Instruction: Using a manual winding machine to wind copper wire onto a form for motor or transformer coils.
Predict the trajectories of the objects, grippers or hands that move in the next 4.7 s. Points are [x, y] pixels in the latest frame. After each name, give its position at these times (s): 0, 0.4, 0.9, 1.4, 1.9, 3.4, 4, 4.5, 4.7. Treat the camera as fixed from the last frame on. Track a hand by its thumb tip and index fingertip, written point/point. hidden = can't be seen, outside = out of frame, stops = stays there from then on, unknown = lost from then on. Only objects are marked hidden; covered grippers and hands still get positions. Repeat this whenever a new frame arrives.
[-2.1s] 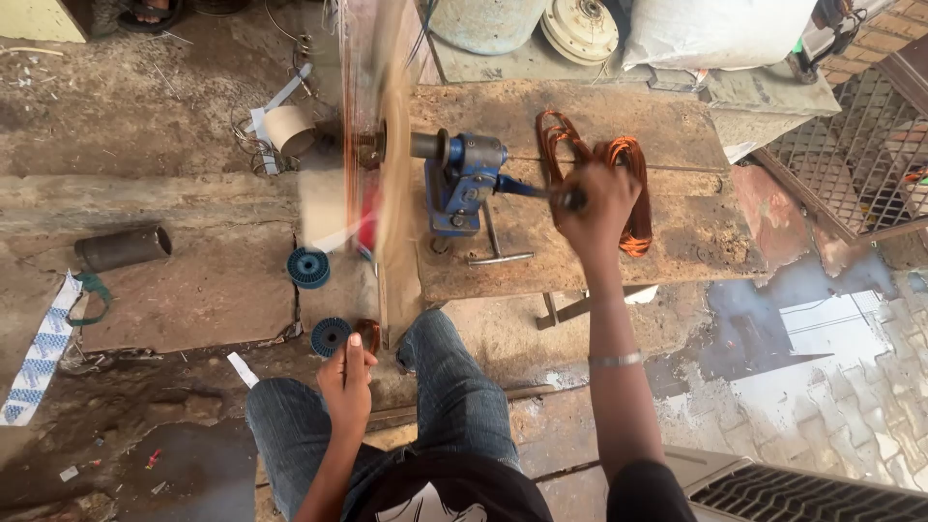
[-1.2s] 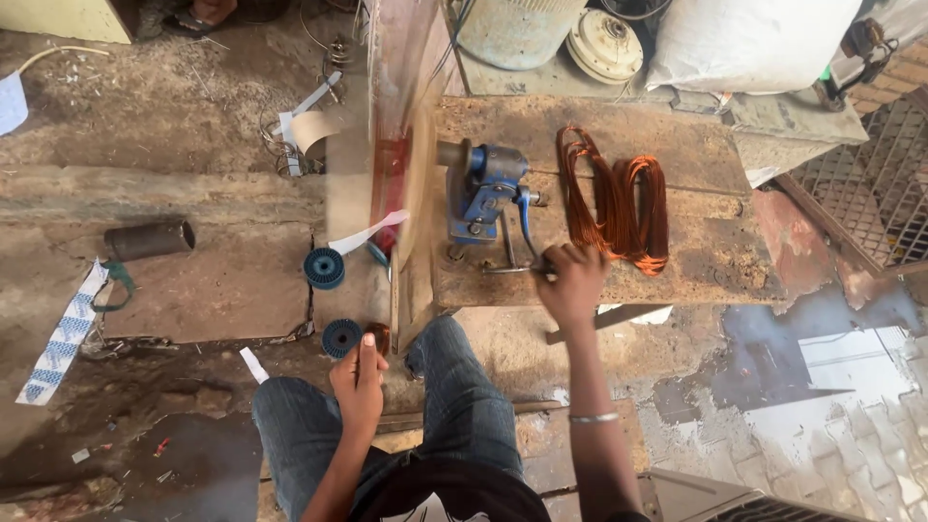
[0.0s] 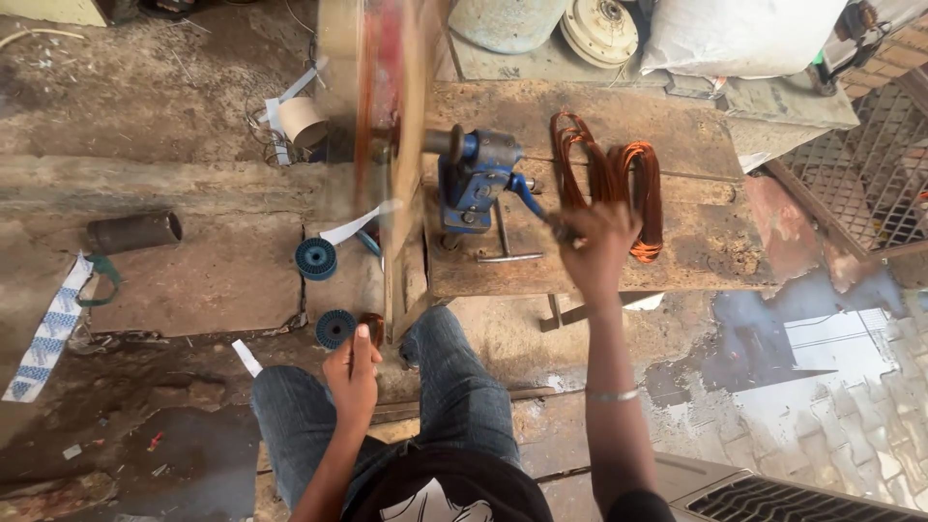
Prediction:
blue crank handle with black grip: [548, 219] [538, 135] [527, 247] [542, 131] [520, 242] [559, 144] [516, 242] [555, 140] [528, 137]
copper wire coil: [364, 123] [374, 158] [367, 128] [372, 150] [363, 119] [365, 130] [363, 139] [372, 135] [366, 141]
right hand: [560, 214]/[558, 216] [524, 132]/[537, 113] [526, 251]/[531, 248] [541, 118]/[553, 95] [517, 243]/[524, 241] [575, 108]/[577, 109] [511, 245]/[521, 238] [566, 107]/[572, 98] [528, 143]/[539, 113]

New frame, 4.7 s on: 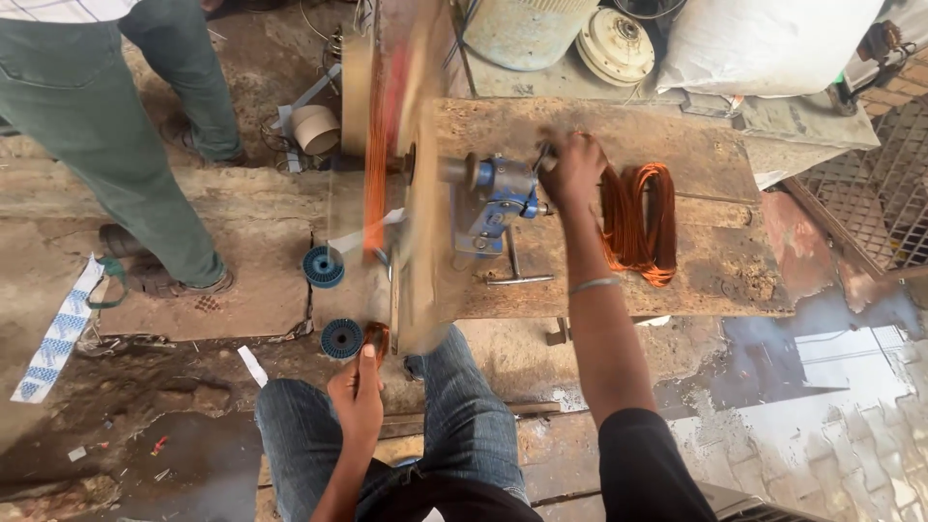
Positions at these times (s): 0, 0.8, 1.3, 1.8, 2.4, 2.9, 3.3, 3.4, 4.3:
blue crank handle with black grip: [541, 157] [573, 184] [519, 245] [575, 196] [518, 249] [574, 173] [521, 226] [518, 245] [525, 229]
copper wire coil: [377, 157] [389, 156] [378, 150] [384, 149] [374, 142] [380, 147] [376, 136] stops
right hand: [541, 162]/[552, 133] [593, 148]/[594, 145] [509, 232]/[530, 219] [594, 167]/[588, 177] [506, 250]/[523, 234] [577, 147]/[592, 137] [519, 216]/[544, 190] [513, 247]/[539, 225] [507, 225]/[540, 201]

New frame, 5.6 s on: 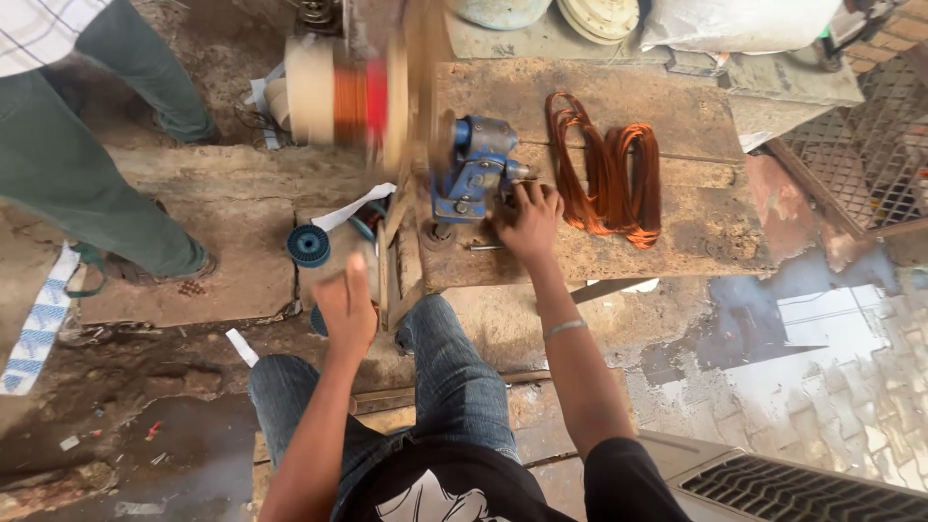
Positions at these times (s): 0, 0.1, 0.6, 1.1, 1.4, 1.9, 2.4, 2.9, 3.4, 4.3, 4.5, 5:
blue crank handle with black grip: [503, 207] [505, 211] [520, 225] stops
wooden winding form with two cylindrical pegs: [399, 116] [389, 117] [404, 112] [401, 146] [400, 133] [389, 65] hidden hidden hidden [406, 109] stops
copper wire coil: [351, 104] [347, 95] [353, 107] [351, 149] [358, 121] hidden hidden hidden hidden [353, 106] stops
left hand: [359, 258]/[351, 298] [353, 239]/[354, 280] [335, 282]/[358, 314] [332, 181]/[291, 123] [386, 164]/[382, 130] [346, 80]/[341, 46] [315, 88]/[329, 60] [320, 92]/[316, 83] [314, 96]/[325, 91] [381, 216]/[376, 215] [375, 144]/[366, 143] [409, 377]/[415, 348]
right hand: [491, 210]/[518, 185] [488, 224]/[515, 197] [519, 258]/[505, 203] [442, 193]/[445, 170] [412, 100]/[411, 86] [359, 75]/[332, 31] [340, 65]/[347, 57] [344, 95]/[338, 60] [332, 76]/[338, 66] [516, 337]/[500, 355] [498, 378]/[472, 405] [537, 234]/[549, 191]

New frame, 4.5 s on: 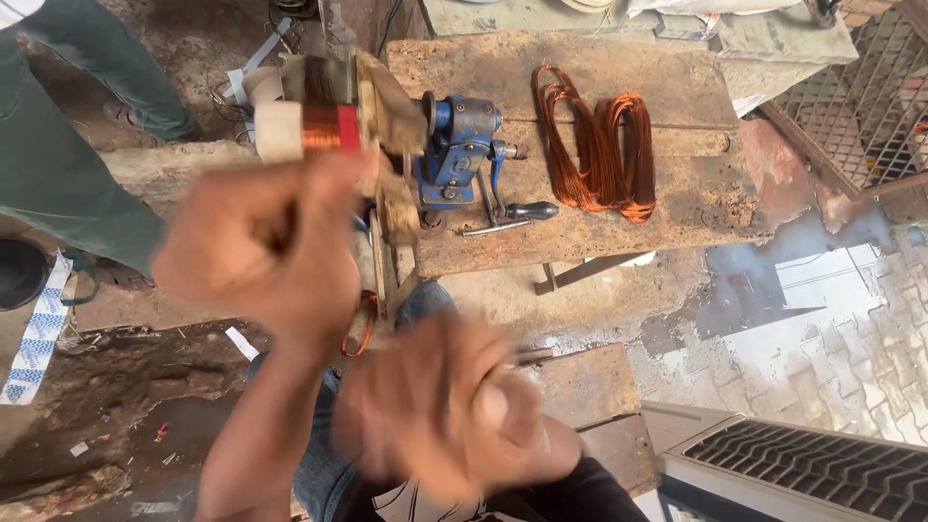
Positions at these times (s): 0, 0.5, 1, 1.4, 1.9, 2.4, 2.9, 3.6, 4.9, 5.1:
wooden winding form with two cylindrical pegs: [374, 123] [374, 123] [374, 123] [374, 123] [369, 78] [371, 73] [377, 62] [374, 74] stops
copper wire coil: [320, 119] [320, 119] [320, 119] [320, 119] [307, 93] [291, 106] [207, 198] [338, 286] [269, 318] [303, 380]
left hand: [340, 150]/[331, 149] [400, 383]/[406, 352] [287, 185]/[313, 177] [325, 149]/[341, 153] [351, 43]/[340, 58] outside/[275, 39] [163, 130]/[188, 184] [361, 272]/[368, 270] [346, 270]/[366, 259] [357, 262]/[355, 262]
right hand: [482, 392]/[459, 419] [514, 242]/[525, 193] [456, 171]/[464, 167] [435, 124]/[443, 132] [339, 191]/[325, 206] [319, 169]/[302, 166] [325, 208]/[323, 186] [390, 261]/[372, 254] [382, 248]/[390, 247] [362, 263]/[382, 251]

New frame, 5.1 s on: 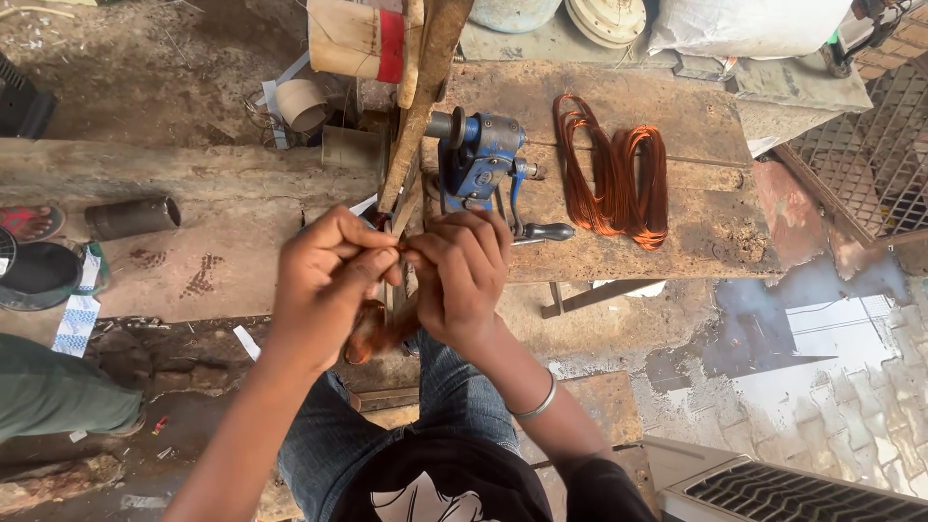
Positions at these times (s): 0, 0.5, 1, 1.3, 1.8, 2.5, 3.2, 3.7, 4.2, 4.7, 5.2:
blue crank handle with black grip: [528, 232] [528, 232] [528, 232] [528, 232] [538, 230] [546, 197] [546, 120] [515, 207] [558, 189] [527, 146] [544, 220]
wooden winding form with two cylindrical pegs: [416, 84] [416, 84] [416, 84] [416, 84] [416, 84] [412, 139] [403, 122] stops
copper wire coil: [386, 307] [409, 255] [615, 241] [643, 239] [596, 141] stops
left hand: [389, 251]/[388, 251] [394, 259]/[399, 267] [367, 233]/[358, 167] [332, 140]/[297, 111] [351, 200]/[375, 224] [365, 323]/[381, 350] [360, 332]/[382, 350] [367, 330]/[382, 356] stops
right hand: [401, 246]/[417, 238] [421, 252]/[417, 279] [601, 282]/[612, 282] [642, 231]/[652, 242] [511, 220]/[529, 184] [533, 203]/[537, 169] [584, 42]/[570, 72] [510, 190]/[516, 186] [603, 149]/[592, 156] [526, 123]/[528, 119] [574, 204]/[565, 208]

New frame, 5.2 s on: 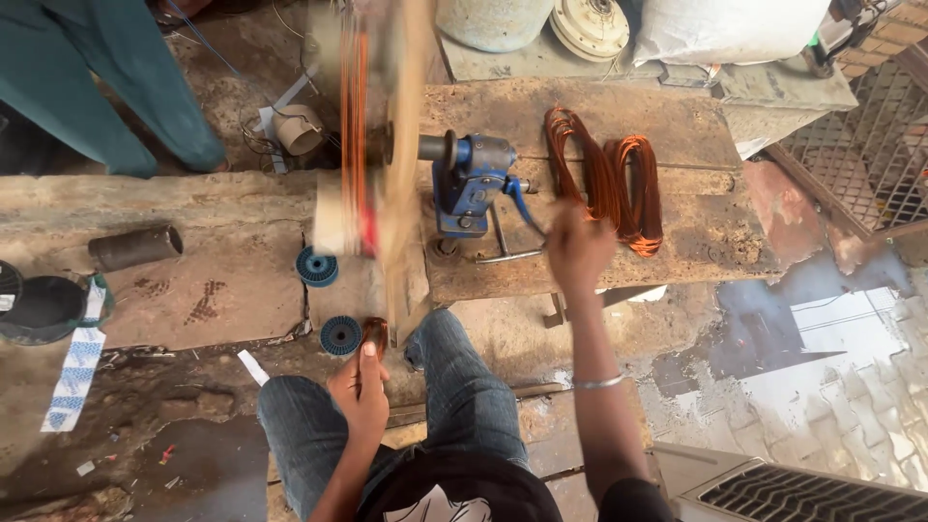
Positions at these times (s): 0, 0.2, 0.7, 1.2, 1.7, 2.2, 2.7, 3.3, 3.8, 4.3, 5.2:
blue crank handle with black grip: [538, 228] [553, 161] [509, 207] [548, 182] [512, 201] [547, 195] [514, 171] [554, 161] [508, 213] [554, 167] [545, 212]
right hand: [568, 211]/[559, 215] [609, 109]/[594, 109] [512, 191]/[514, 181] [604, 136]/[593, 148] [514, 175]/[519, 163] [588, 161]/[581, 195] [514, 169]/[519, 164] [590, 117]/[572, 145] [512, 202]/[513, 209] [594, 125]/[578, 157] [567, 196]/[573, 227]

